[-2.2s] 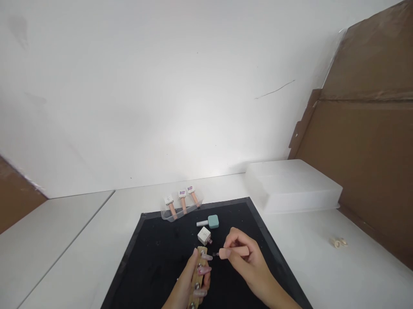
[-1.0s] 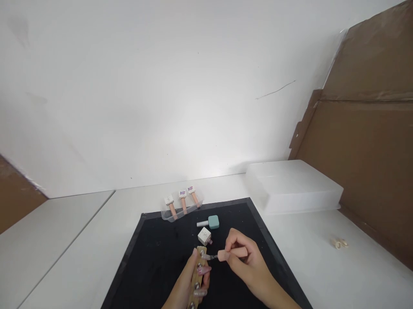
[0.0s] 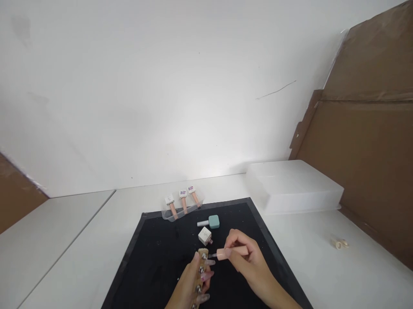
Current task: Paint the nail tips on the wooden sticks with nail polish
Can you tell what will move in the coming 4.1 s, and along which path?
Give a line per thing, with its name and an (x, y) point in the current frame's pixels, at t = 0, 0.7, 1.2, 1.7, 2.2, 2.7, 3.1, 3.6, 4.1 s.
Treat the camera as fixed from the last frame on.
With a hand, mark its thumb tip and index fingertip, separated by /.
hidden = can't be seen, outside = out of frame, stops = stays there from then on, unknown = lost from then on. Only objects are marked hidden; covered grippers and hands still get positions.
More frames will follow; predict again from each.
wooden stick with nail tips: (199, 282) (200, 281) (201, 285) (197, 289) (198, 292) (200, 291) stops
nail polish brush with pink cap: (230, 252) (231, 252) (230, 243) (229, 245) (229, 253) (229, 258) stops
left hand: (199, 247)/(204, 279) (202, 241)/(205, 276) (198, 239)/(208, 263) (202, 241)/(211, 277) (205, 248)/(213, 283) (208, 243)/(212, 282) (201, 244)/(208, 277) (204, 242)/(210, 277) (203, 245)/(206, 276)
right hand: (223, 249)/(230, 257) (224, 247)/(231, 254) (226, 239)/(229, 240) (225, 243)/(220, 242) (224, 253)/(221, 251) (224, 255)/(224, 264) (228, 254)/(228, 265) (225, 257)/(223, 263) (228, 253)/(232, 265)

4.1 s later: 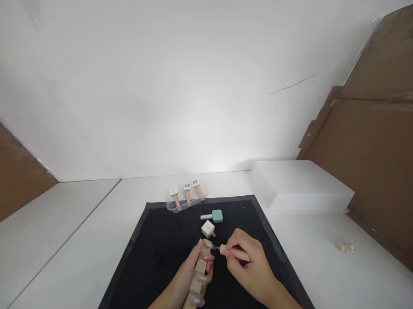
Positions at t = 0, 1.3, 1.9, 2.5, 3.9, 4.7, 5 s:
right hand: (229, 248)/(232, 260) (229, 245)/(238, 257) (225, 249)/(232, 259) (233, 244)/(241, 250) (229, 253)/(237, 263) (229, 251)/(239, 260) (228, 255)/(233, 264)

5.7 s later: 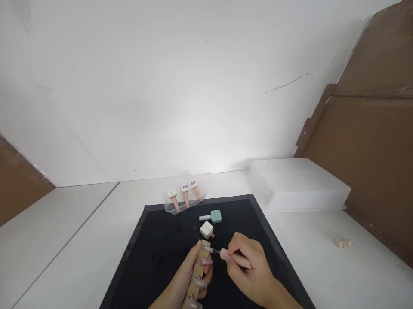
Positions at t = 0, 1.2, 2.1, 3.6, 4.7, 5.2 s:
right hand: (230, 254)/(233, 264) (225, 260)/(221, 268) (234, 266)/(228, 273) (228, 254)/(232, 265) (233, 260)/(234, 268) (234, 257)/(238, 265)

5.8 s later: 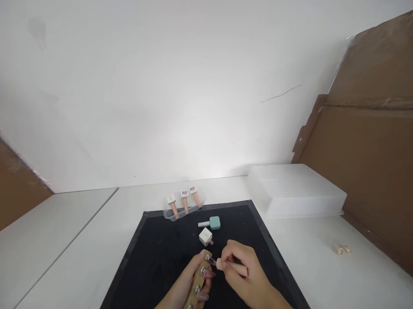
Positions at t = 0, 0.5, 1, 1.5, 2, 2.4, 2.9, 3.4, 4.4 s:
nail polish brush with pink cap: (230, 267) (235, 266) (232, 258) (232, 257) (234, 257) (233, 257) (225, 258) (224, 258) (230, 250)
left hand: (204, 245)/(203, 276) (204, 246)/(201, 276) (205, 246)/(201, 276) (202, 245)/(201, 277) (202, 245)/(201, 274) (203, 247)/(204, 280) (204, 249)/(208, 280) (200, 250)/(208, 278) (204, 249)/(213, 261)
right hand: (224, 263)/(227, 273) (230, 262)/(235, 271) (223, 251)/(230, 260) (224, 251)/(230, 258) (230, 254)/(233, 259) (226, 251)/(231, 257) (214, 255)/(220, 263) (218, 257)/(218, 265) (220, 242)/(226, 250)

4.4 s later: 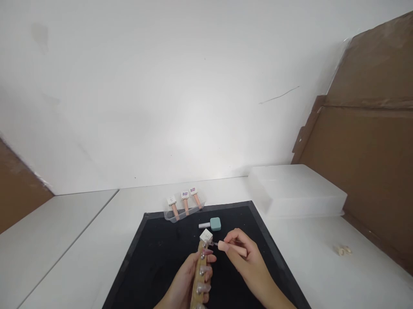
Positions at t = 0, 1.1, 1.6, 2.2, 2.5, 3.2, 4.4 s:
nail polish brush with pink cap: (231, 249) (222, 265) (226, 266) (229, 263) (226, 263) (224, 265) (227, 268)
right hand: (221, 241)/(227, 249) (213, 265)/(217, 267) (219, 269)/(224, 270) (219, 263)/(226, 267) (215, 263)/(223, 265) (215, 265)/(221, 268) (220, 274)/(225, 272)

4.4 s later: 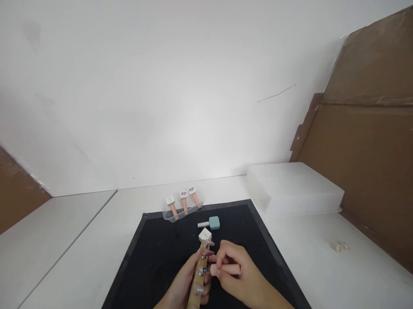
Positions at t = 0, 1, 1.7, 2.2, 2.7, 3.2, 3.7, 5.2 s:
right hand: (218, 276)/(223, 274) (211, 268)/(220, 270) (219, 270)/(224, 273) (215, 268)/(219, 273) (224, 274)/(219, 277) (213, 268)/(218, 274) (222, 274)/(219, 276) (216, 267)/(220, 271)

